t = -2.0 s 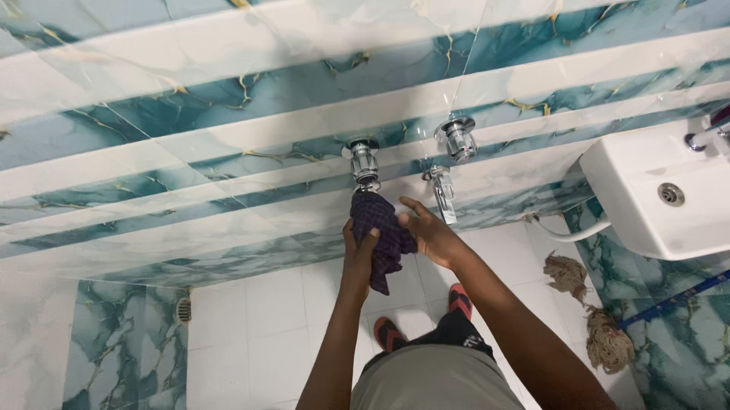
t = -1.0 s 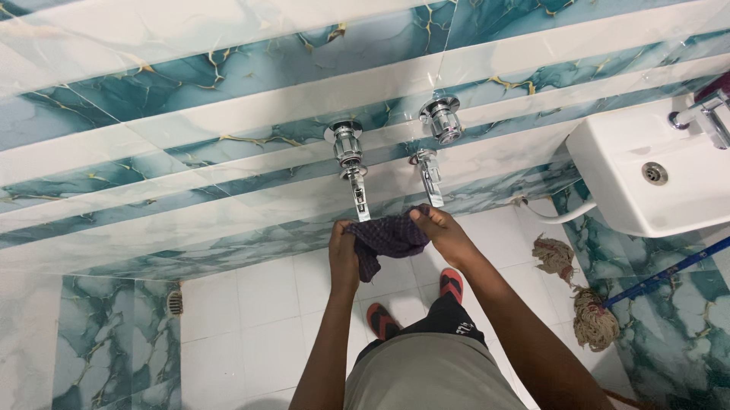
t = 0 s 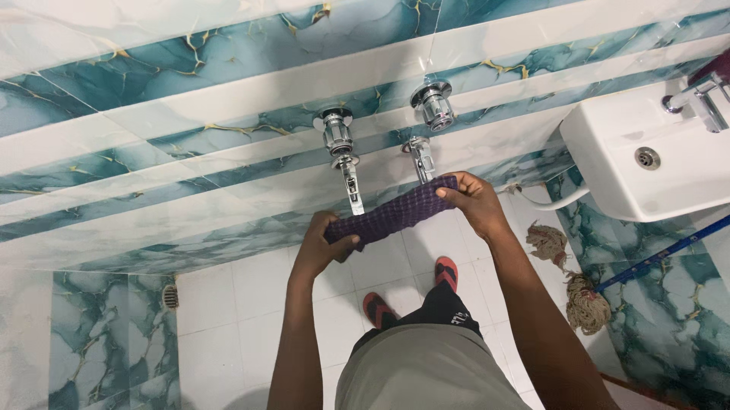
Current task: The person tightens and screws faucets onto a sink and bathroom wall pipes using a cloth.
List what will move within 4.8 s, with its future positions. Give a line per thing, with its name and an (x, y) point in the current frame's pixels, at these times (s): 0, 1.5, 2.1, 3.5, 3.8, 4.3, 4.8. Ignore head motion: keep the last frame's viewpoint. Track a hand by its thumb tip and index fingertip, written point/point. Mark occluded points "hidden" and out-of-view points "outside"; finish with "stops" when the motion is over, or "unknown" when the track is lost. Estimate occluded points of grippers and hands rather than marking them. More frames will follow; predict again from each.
purple checked cloth: (391, 214) (389, 226) (343, 149) (342, 139) (345, 151) (350, 178) (374, 213)
left hand: (354, 241)/(338, 223) (366, 222)/(365, 207) (319, 132)/(307, 125) (360, 159)/(323, 137) (346, 164)/(323, 148) (363, 159)/(324, 143) (365, 186)/(347, 183)
right hand: (440, 190)/(440, 186) (410, 212)/(404, 192) (366, 109)/(365, 119) (332, 113)/(333, 143) (340, 148)/(350, 154) (325, 120)/(335, 146) (352, 166)/(357, 173)

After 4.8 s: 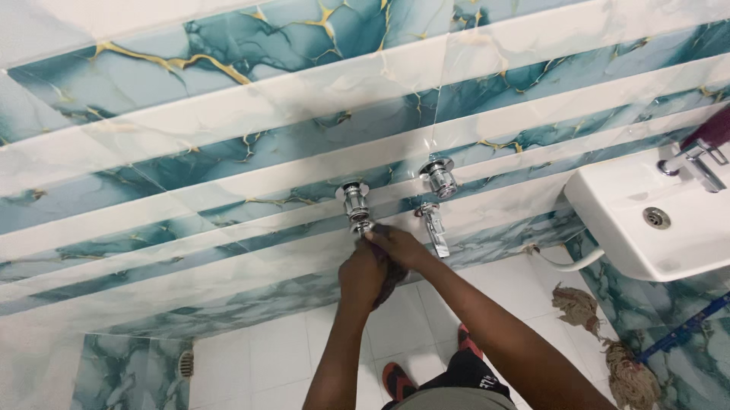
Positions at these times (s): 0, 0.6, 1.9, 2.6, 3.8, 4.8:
purple checked cloth: (390, 273) (435, 187) (432, 179) (438, 181) stops
left hand: (381, 248)/(365, 245) (467, 221)/(427, 181) (442, 198)/(425, 180) (441, 203)/(415, 177) (445, 197)/(419, 172) (451, 188)/(423, 163)
right hand: (370, 230)/(373, 235) (443, 189)/(481, 168) (438, 173)/(429, 183) (444, 185)/(452, 160) (444, 181)/(443, 167) (447, 185)/(451, 170)

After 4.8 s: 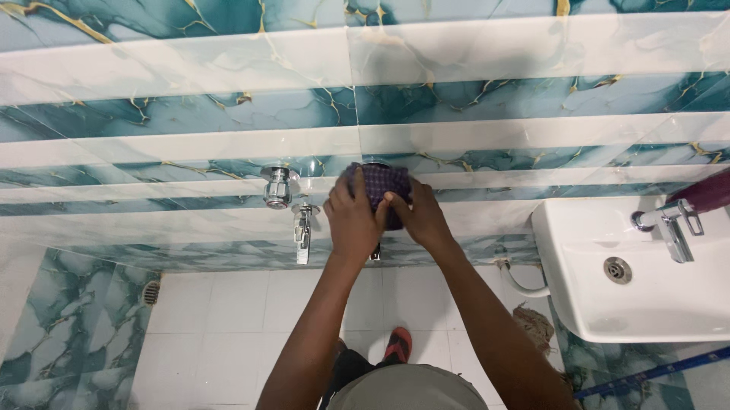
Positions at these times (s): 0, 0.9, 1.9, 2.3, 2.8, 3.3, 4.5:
purple checked cloth: (381, 189) (378, 187) (385, 244) (383, 232) (383, 236) (387, 242) (387, 254)
left hand: (386, 199)/(356, 167) (389, 209)/(363, 187) (385, 241)/(367, 222) (386, 235)/(363, 209) (385, 239)/(363, 220) (384, 232)/(362, 220) (390, 264)/(369, 257)
right hand: (386, 194)/(403, 177) (378, 183)/(372, 199) (372, 222)/(384, 233) (379, 218)/(382, 229) (379, 221)/(375, 226) (377, 211)/(372, 218) (379, 252)/(379, 248)

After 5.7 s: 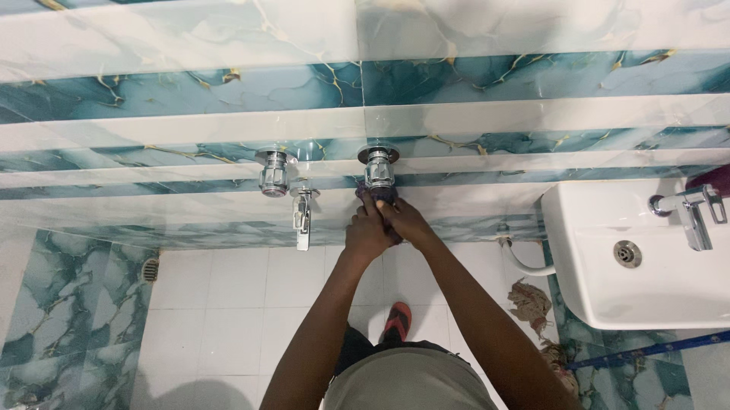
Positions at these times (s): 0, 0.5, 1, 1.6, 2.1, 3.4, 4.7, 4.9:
purple checked cloth: (382, 205) (384, 215) (390, 235) (376, 236) (388, 229) (381, 228) (389, 232) (383, 206)
left hand: (399, 232)/(365, 193) (385, 209)/(364, 189) (386, 220)/(365, 208) (384, 263)/(371, 231) (384, 233)/(376, 206) (394, 234)/(367, 218) (388, 211)/(377, 206) (385, 204)/(363, 188)
right hand: (381, 204)/(388, 201) (381, 191)/(380, 203) (382, 194)/(385, 211) (384, 244)/(387, 230) (384, 218)/(392, 198) (381, 212)/(374, 215) (379, 190)/(377, 201) (381, 198)/(373, 202)

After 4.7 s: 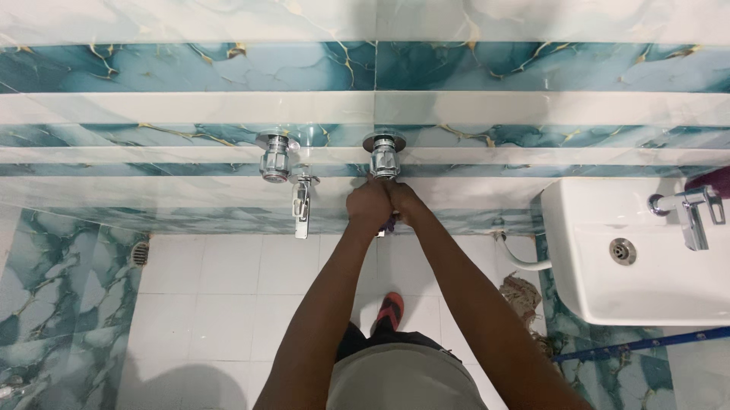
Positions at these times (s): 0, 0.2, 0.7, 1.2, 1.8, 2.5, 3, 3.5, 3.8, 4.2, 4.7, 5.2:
purple checked cloth: (388, 221) (382, 194) (382, 218) (328, 216) (318, 207) (319, 208) (324, 240) (323, 230) (326, 241) (319, 253) (319, 206) (317, 204)
left hand: (388, 200)/(376, 194) (386, 192)/(363, 175) (380, 248)/(367, 229) (329, 240)/(309, 201) (321, 212)/(301, 194) (324, 226)/(305, 217) (330, 224)/(310, 215) (329, 237)/(309, 226) (333, 226)/(313, 216) (322, 258)/(309, 248) (328, 208)/(305, 179) (324, 222)/(300, 197)
right hand: (379, 178)/(377, 189) (382, 186)/(372, 189) (376, 227)/(389, 210) (326, 219)/(329, 215) (318, 201)/(321, 202) (318, 208)/(322, 209) (324, 216)/(329, 210) (318, 226)/(319, 225) (324, 217)/(328, 212) (310, 251)/(324, 246) (316, 193)/(317, 194) (318, 207)/(324, 207)

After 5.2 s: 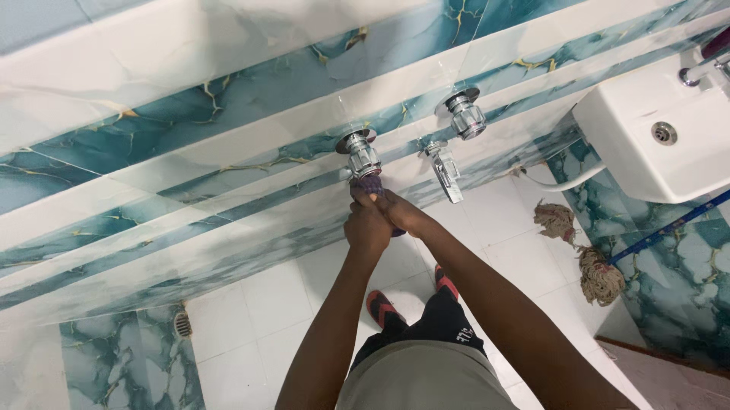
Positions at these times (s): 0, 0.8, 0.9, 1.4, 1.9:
purple checked cloth: (370, 190) (369, 192) (374, 207) (372, 208) (385, 250)
left hand: (387, 204)/(352, 190) (387, 213)/(354, 196) (394, 239)/(358, 211) (394, 222)/(355, 209) (412, 273)/(378, 260)
right hand: (373, 193)/(372, 193) (378, 199)/(378, 197) (382, 216)/(386, 209) (377, 217)/(370, 203) (381, 257)/(381, 250)

